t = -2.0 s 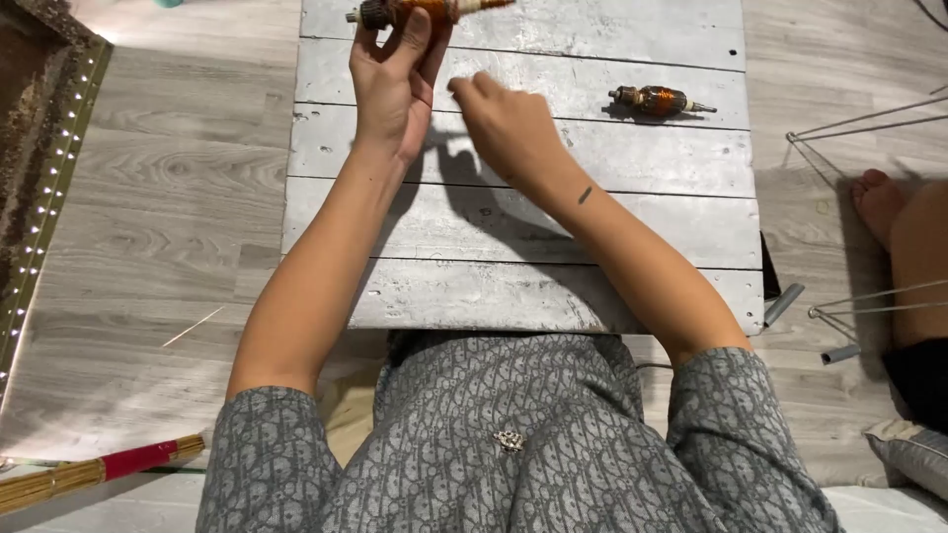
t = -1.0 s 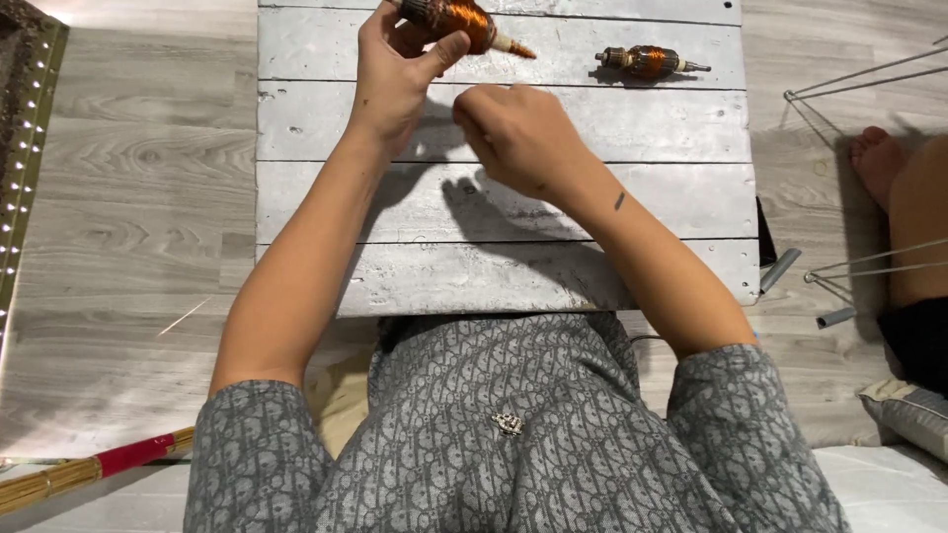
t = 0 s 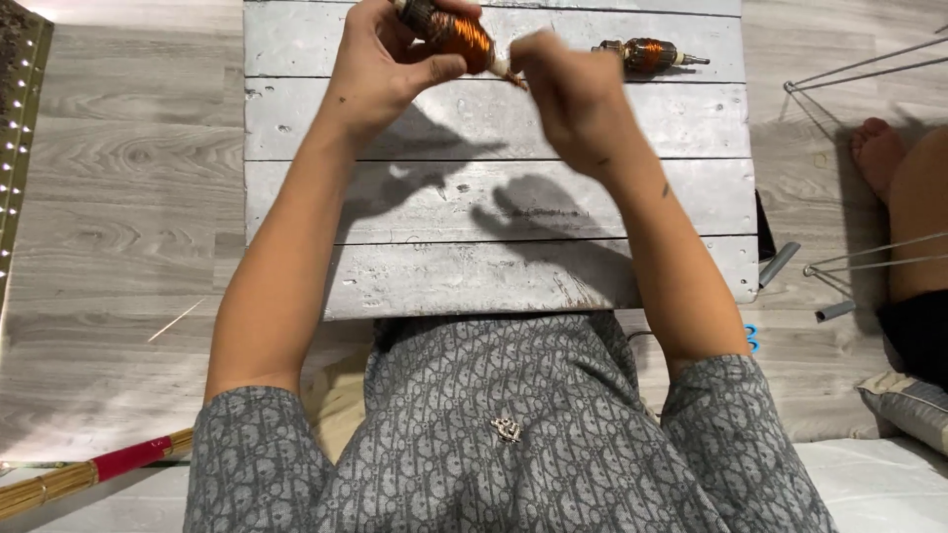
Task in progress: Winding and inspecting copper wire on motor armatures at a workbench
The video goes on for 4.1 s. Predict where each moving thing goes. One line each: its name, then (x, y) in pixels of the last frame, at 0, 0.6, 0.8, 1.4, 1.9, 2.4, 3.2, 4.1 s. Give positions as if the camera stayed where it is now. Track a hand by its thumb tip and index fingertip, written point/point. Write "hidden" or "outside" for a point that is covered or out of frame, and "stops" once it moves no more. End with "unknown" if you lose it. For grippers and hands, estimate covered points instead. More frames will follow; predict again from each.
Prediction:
large copper-wound motor armature: (459, 36) (458, 23) (478, 59) (463, 45) (472, 80) (488, 107) (474, 90) (464, 37)
left hand: (478, 61)/(472, 16) (459, 30)/(434, 5) (491, 95)/(482, 40) (474, 74)/(447, 35) (478, 102)/(479, 60) (486, 134)/(484, 81) (465, 120)/(463, 64) (461, 50)/(418, 37)
right hand: (525, 60)/(510, 65) (476, 116)/(474, 125) (543, 66)/(522, 70) (481, 109)/(475, 115) (549, 47)/(537, 69) unknown

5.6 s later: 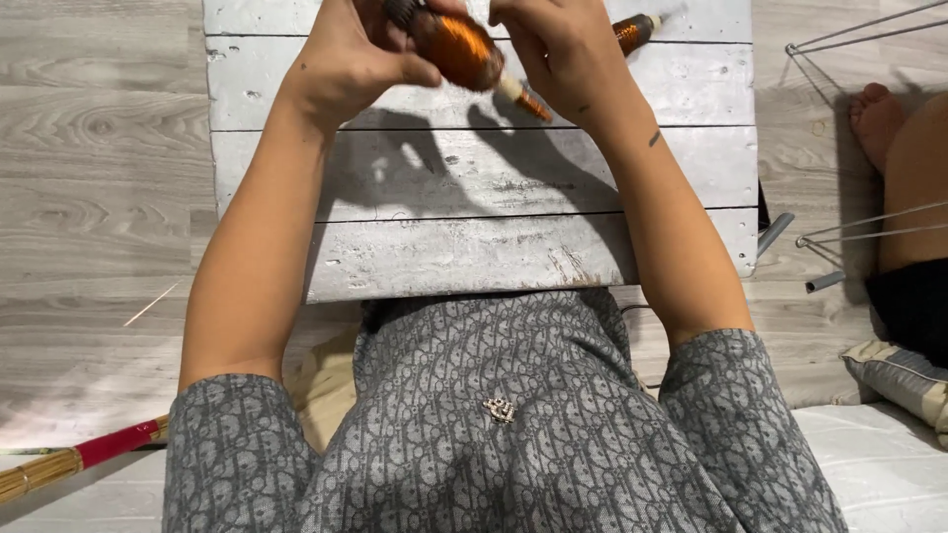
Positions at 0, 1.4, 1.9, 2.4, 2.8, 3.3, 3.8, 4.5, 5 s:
large copper-wound motor armature: (456, 49) outside (469, 58) outside (454, 33) outside (490, 20) (492, 30) (489, 63)
left hand: (456, 81)/(452, 19) outside (461, 89)/(459, 20) (451, 3)/outside (432, 62)/outside outside (484, 29)/outside outside (467, 10)/(534, 8)
right hand: (514, 8)/(501, 21) (467, 41)/(463, 32) unknown

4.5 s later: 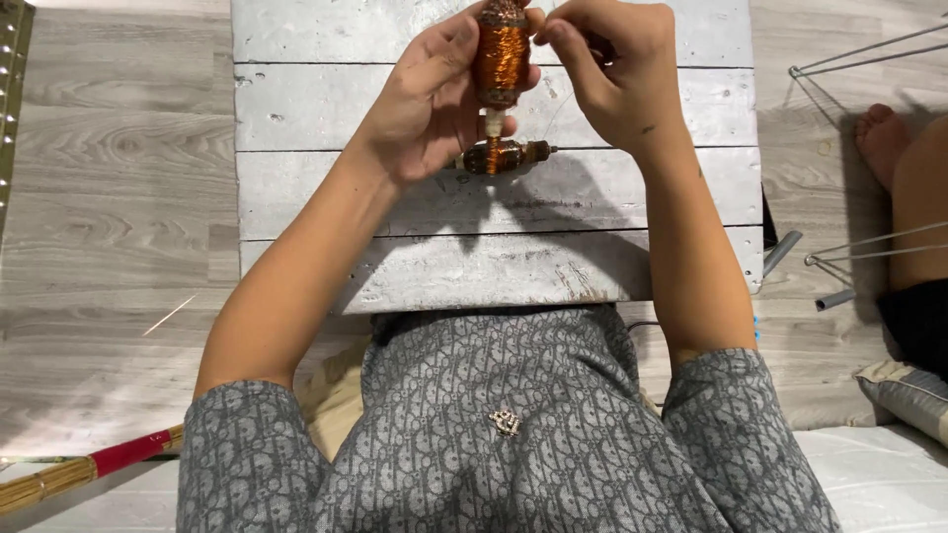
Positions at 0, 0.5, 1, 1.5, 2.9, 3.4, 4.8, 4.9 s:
large copper-wound motor armature: (502, 62) (499, 92) (485, 138) (484, 135) (448, 38) (453, 38) (455, 47) (456, 50)
left hand: (475, 27)/(521, 16) (479, 46)/(541, 43) (515, 123)/(514, 86) (512, 143)/(475, 104) (490, 53)/outside (479, 49)/(462, 6) (464, 38)/(467, 8) (465, 47)/(473, 9)
right hand: (551, 18)/(548, 42) (531, 66)/(532, 94) (493, 87)/(537, 93) (487, 93)/(555, 85) (481, 31)/(469, 31) (467, 61)/(453, 61) (486, 42)/(493, 52) (488, 43)/(491, 53)

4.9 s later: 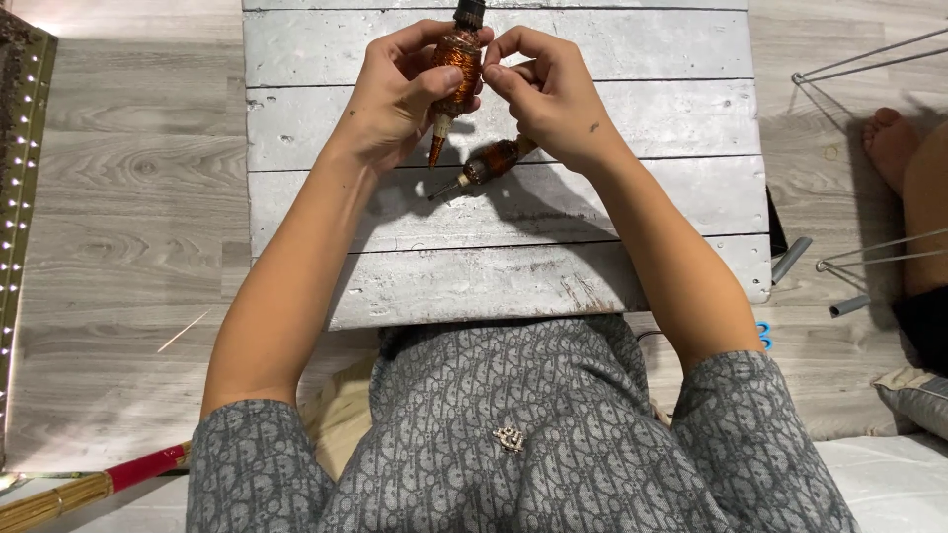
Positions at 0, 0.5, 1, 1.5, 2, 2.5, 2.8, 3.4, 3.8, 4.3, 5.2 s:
large copper-wound motor armature: (456, 74) (462, 93) (489, 43) (481, 27) (474, 3) outside (463, 164) (454, 71) (463, 139) (460, 80) (473, 171)
left hand: (465, 71)/(472, 35) (470, 90)/(492, 61) (481, 30)/(483, 35) (504, 49)/(488, 5) (495, 26)/(487, 19) (479, 1)/(481, 8) (464, 191)/(461, 158) (466, 91)/(439, 67) (458, 167)/(465, 130) (463, 111)/(446, 81) (479, 199)/(452, 166)
right hand: (487, 66)/(490, 76) (487, 99)/(459, 84) (508, 43)/(477, 43) (499, 44)/(483, 30) (498, 47)/(498, 53) (489, 77)/(474, 96) (509, 92)/(505, 116) (491, 116)/(473, 117) (497, 121)/(494, 134) (495, 122)/(468, 100) (500, 111)/(511, 125)

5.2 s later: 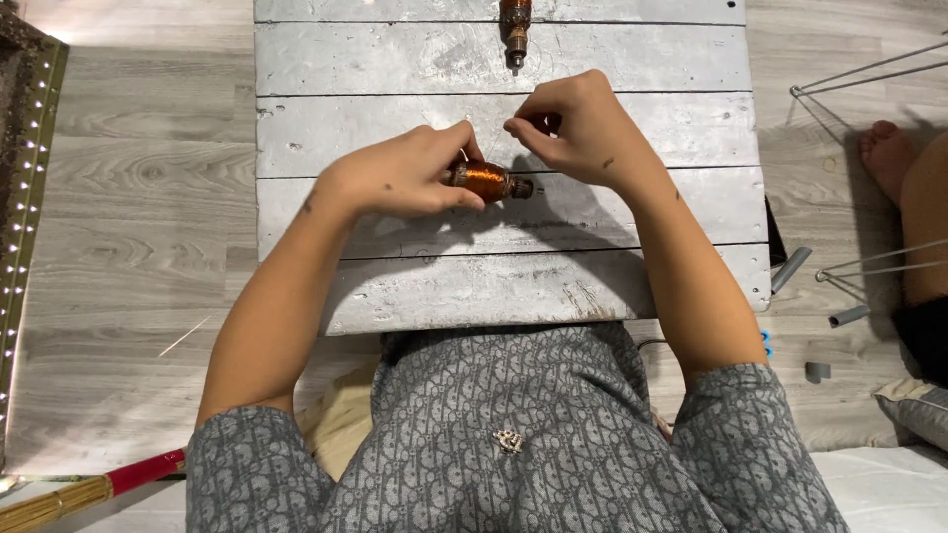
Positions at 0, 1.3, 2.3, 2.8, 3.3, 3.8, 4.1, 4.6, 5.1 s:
large copper-wound motor armature: (478, 181) (479, 218) (450, 68) (476, 182) (449, 64) (442, 52) (477, 144) (481, 187) (467, 106)
left hand: (484, 208)/(457, 176) (474, 235)/(475, 211) (453, 95)/(432, 69) (477, 203)/(461, 170) (456, 89)/(424, 66) (446, 75)/(428, 47) (471, 169)/(465, 134) (476, 205)/(466, 177) (470, 128)/(463, 88)
right hand: (506, 123)/(515, 136) (514, 120)/(507, 119) (492, 132)/(476, 136) (518, 127)/(505, 132) (497, 122)/(480, 114) (492, 114)/(481, 121) (533, 142)/(496, 135) (511, 140)/(500, 152) (502, 109)/(484, 99)

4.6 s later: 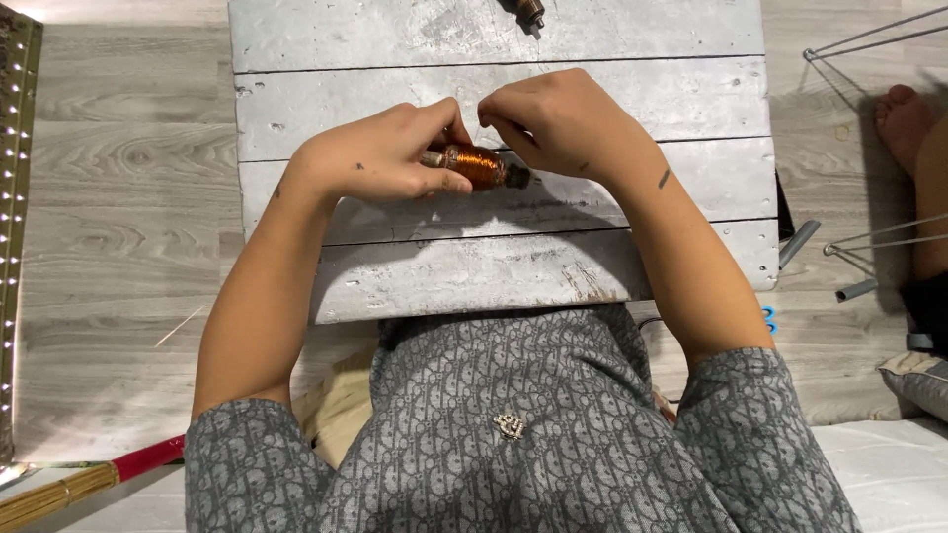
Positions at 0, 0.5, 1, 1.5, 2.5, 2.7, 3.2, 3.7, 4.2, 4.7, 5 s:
large copper-wound motor armature: (472, 166) (455, 77) (405, 9) (376, 8) (468, 143) (459, 115) (428, 33) (312, 12) hidden hidden hidden
small copper-wound motor armature: (523, 7) (523, 7) (523, 7) (523, 7) (523, 7) (523, 7) (523, 7) (572, 54) (607, 23) (677, 13) (697, 24)
left hand: (467, 186)/(456, 155) (459, 101)/(451, 57) (420, 35)/outside (397, 11)/outside (463, 163)/(446, 128) (461, 136)/(454, 86) (436, 57)/(421, 11) outside outside outside outside
right hand: (503, 114)/(492, 127) (493, 79)/(473, 69) (496, 50)/(480, 39) (481, 70)/(467, 76) (471, 101)/(487, 102) (465, 97)/(479, 100) (473, 106)/(462, 87) (585, 75)/(568, 33) (611, 49)/(609, 9) (679, 36)/outside (701, 44)/outside

